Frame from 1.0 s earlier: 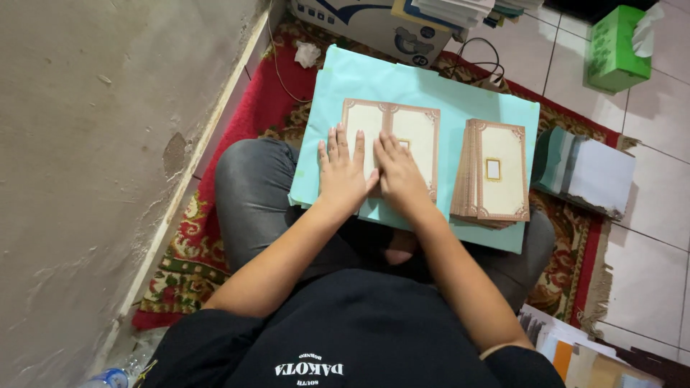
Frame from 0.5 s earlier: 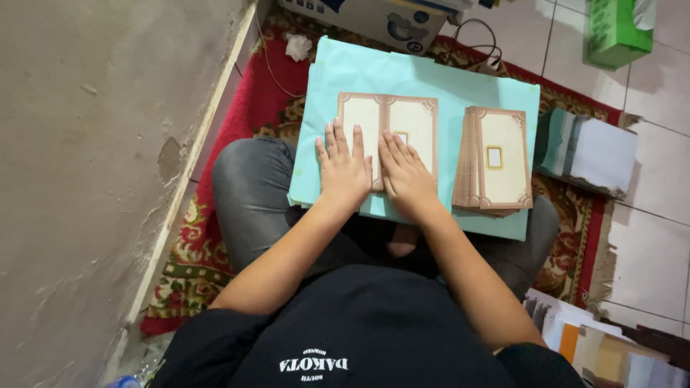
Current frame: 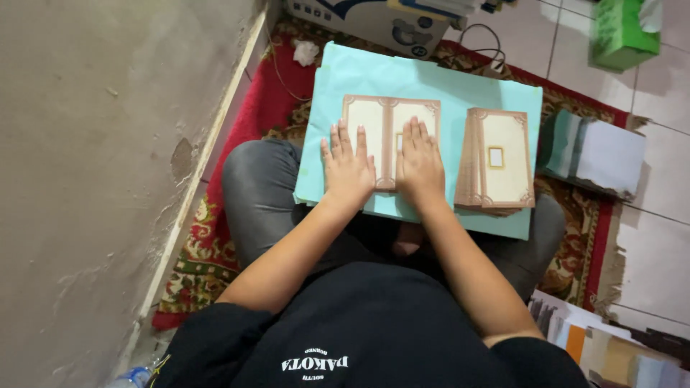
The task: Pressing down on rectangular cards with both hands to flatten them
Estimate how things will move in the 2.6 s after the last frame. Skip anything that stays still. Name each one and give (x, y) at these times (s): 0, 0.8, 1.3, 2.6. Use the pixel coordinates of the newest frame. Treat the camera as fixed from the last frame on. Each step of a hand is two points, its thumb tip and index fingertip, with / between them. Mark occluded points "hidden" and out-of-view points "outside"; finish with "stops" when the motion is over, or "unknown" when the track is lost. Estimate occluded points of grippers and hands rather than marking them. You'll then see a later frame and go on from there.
left hand: (373, 158)/(361, 127) (371, 162)/(365, 134) (370, 174)/(369, 137) (382, 153)/(379, 119)
right hand: (399, 153)/(406, 125) (389, 195)/(414, 151) (407, 221)/(399, 164) (386, 135)/(382, 107)

